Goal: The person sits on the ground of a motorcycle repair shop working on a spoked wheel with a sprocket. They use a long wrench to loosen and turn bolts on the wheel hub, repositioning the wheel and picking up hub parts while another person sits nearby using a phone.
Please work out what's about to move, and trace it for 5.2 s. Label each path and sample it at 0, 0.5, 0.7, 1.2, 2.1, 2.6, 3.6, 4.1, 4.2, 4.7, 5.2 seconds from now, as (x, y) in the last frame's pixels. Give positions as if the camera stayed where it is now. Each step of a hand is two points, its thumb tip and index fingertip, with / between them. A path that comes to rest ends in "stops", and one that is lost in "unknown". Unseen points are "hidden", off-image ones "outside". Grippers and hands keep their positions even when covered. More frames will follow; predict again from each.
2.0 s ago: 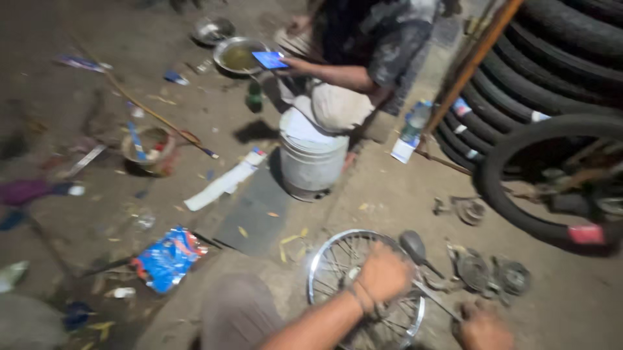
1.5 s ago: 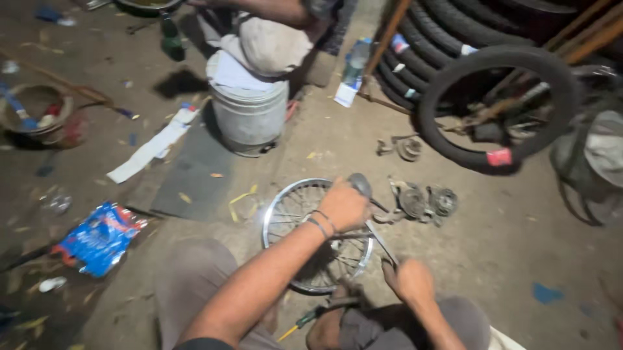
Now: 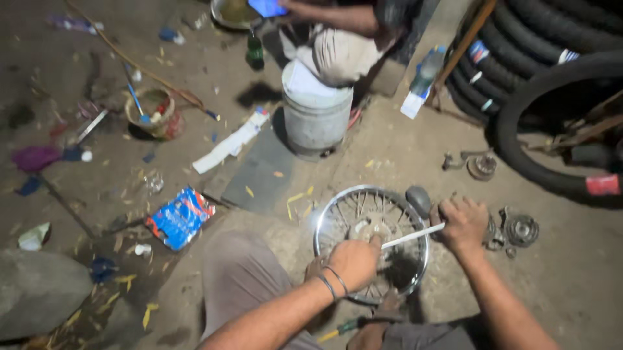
long metal T-handle socket wrench: (409, 237) (424, 253) (432, 255) (433, 270) (427, 254) (411, 238) (413, 242) (419, 253) (419, 253) (410, 250) (406, 248)
left hand: (381, 260)/(376, 253) (396, 277)/(391, 267) (414, 306)/(405, 295) (430, 255)/(435, 228) (414, 253)/(395, 239) (409, 243)/(390, 230) (409, 244)/(390, 231) (426, 233)/(423, 188) (426, 233)/(422, 189) (408, 232)/(402, 198) (401, 228)/(397, 200)
right hand: (438, 209)/(446, 211) (450, 233)/(448, 237) (426, 224)/(433, 235) (409, 245)/(407, 231) (507, 232)/(518, 231) (427, 227)/(437, 235) (427, 233)/(439, 226) (437, 228)/(453, 207) (437, 228)/(456, 208) (426, 228)/(448, 210) (423, 227)/(448, 208)

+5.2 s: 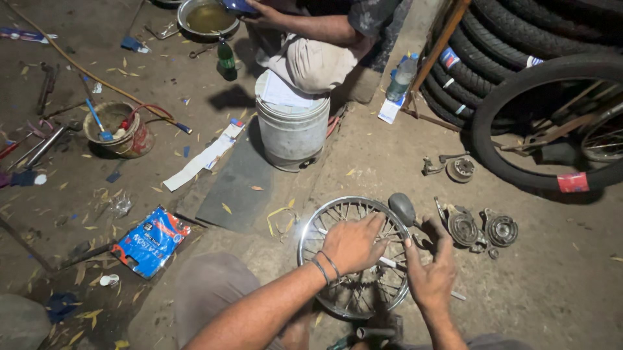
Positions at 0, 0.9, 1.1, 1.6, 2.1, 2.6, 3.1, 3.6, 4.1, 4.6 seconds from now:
long metal T-handle socket wrench: (392, 264) (392, 265) (392, 261) (393, 264) (397, 260) (417, 270) (411, 252) (401, 282) (416, 266) (408, 274)
left hand: (386, 243)/(380, 214) (389, 244)/(378, 228) (390, 269)/(378, 249) (359, 249)/(362, 234) (360, 241)/(360, 234) (379, 306)/(372, 294) (407, 298)/(388, 285) (416, 269)/(417, 237) (403, 276)/(383, 263) (412, 294)/(410, 303)
right hand: (409, 241)/(432, 220) (404, 244)/(422, 224) (406, 244)/(423, 223) (445, 253)/(474, 219) (424, 255)/(434, 253) (441, 230)/(476, 224) (403, 248)/(403, 217) (386, 284)/(395, 266) (441, 264)/(436, 245) (411, 237)/(417, 210)

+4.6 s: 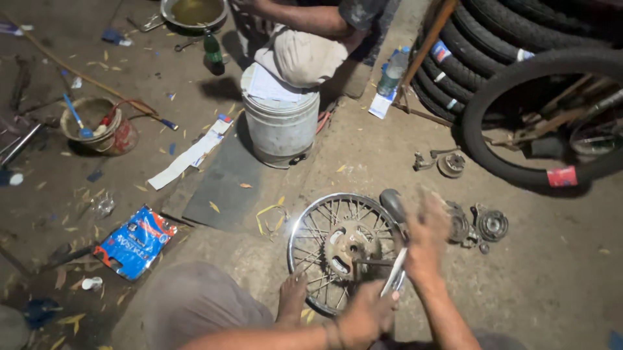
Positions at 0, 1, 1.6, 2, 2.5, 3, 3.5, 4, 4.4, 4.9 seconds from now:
long metal T-handle socket wrench: (396, 270) (404, 274) (382, 247) (398, 258) (398, 265) (387, 264) (401, 251) (408, 255) (402, 253) (388, 246)
left hand: (400, 290)/(398, 300) (405, 277)/(393, 269) (387, 197)/(365, 199) (365, 269)/(345, 261) (395, 298)/(391, 298) (397, 293)/(392, 277) (419, 216)/(408, 210) (386, 245)/(365, 234) (345, 303)/(348, 266) (335, 283)/(333, 262)
right hand: (399, 232)/(405, 205) (387, 244)/(391, 210) (382, 266)/(390, 235) (457, 221)/(460, 233) (424, 198)/(427, 192) (383, 232)/(394, 213) (388, 270)/(406, 246) (447, 255)/(448, 260) (454, 235)/(455, 243) (437, 237)/(444, 256)

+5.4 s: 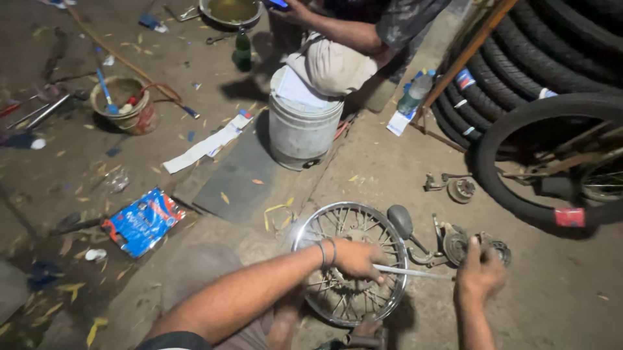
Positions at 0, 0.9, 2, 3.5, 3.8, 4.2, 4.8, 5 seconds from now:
long metal T-handle socket wrench: (414, 273) (399, 303) (409, 271) (406, 262) (400, 260) (401, 268) (409, 267) (412, 269)
left hand: (383, 289)/(380, 290) (431, 276)/(439, 254) (363, 282)/(359, 277) (366, 259)/(355, 249) (360, 257)/(346, 252) (396, 242)/(390, 236) (410, 236)/(398, 230) (380, 274)/(372, 263)
right hand: (474, 240)/(471, 252) (400, 249)/(407, 241) (425, 264)/(425, 265) (441, 271)/(439, 266) (416, 258)/(410, 261) (393, 242)/(390, 238) (423, 308)/(435, 297) (448, 266)/(453, 249)

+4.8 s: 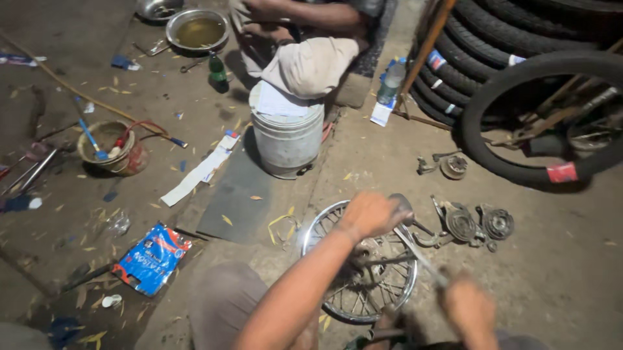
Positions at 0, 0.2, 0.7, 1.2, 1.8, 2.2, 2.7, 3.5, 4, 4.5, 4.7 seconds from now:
long metal T-handle socket wrench: (415, 252) (417, 254) (399, 247) (411, 254) (413, 261) (413, 249) (421, 267) (406, 251) (403, 257) (389, 255) (395, 248)
left hand: (408, 223)/(396, 220) (386, 265)/(377, 256) (370, 263)/(356, 259) (425, 233)/(419, 223) (388, 272)/(380, 264) (380, 263)/(369, 259) (424, 249)/(423, 228) (377, 267)/(372, 260) (397, 263)/(376, 260) (399, 217)/(386, 215) (387, 244)/(368, 241)
right hand: (436, 289)/(446, 276) (451, 244)/(453, 227) (413, 236)/(410, 236) (394, 254)/(404, 243) (449, 247)/(451, 234) (436, 249)/(426, 245) (407, 241)/(403, 232) (435, 234)/(431, 216) (404, 232)/(403, 237) (392, 266)/(398, 258) (413, 228)/(422, 232)

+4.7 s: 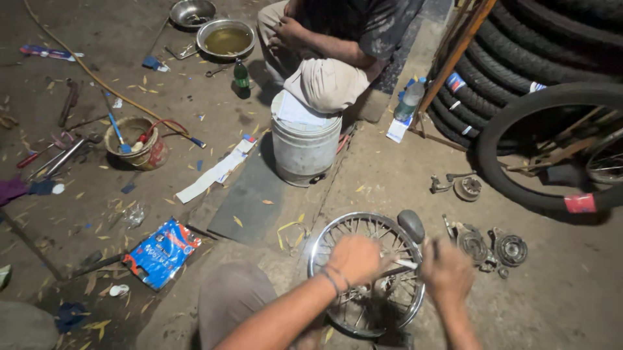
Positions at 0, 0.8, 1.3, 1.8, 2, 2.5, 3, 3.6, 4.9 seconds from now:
long metal T-handle socket wrench: (405, 263) (397, 267) (420, 257) (413, 264) (414, 264) (422, 289) (456, 298) (426, 303) (461, 284)
left hand: (397, 258)/(377, 254) (412, 245)/(400, 233) (451, 284)/(436, 260) (441, 285)/(434, 280) (423, 266)/(420, 265) (415, 281)/(422, 260) (344, 261)/(343, 256) (351, 275)/(352, 265) (378, 218)/(372, 205)
right hand: (424, 245)/(433, 250) (414, 277)/(419, 264) (360, 251)/(363, 225) (415, 263)/(423, 264) (358, 291)/(365, 288) (414, 284)/(422, 278) (450, 293)/(451, 295) (426, 297)/(427, 293) (478, 290)/(474, 305)

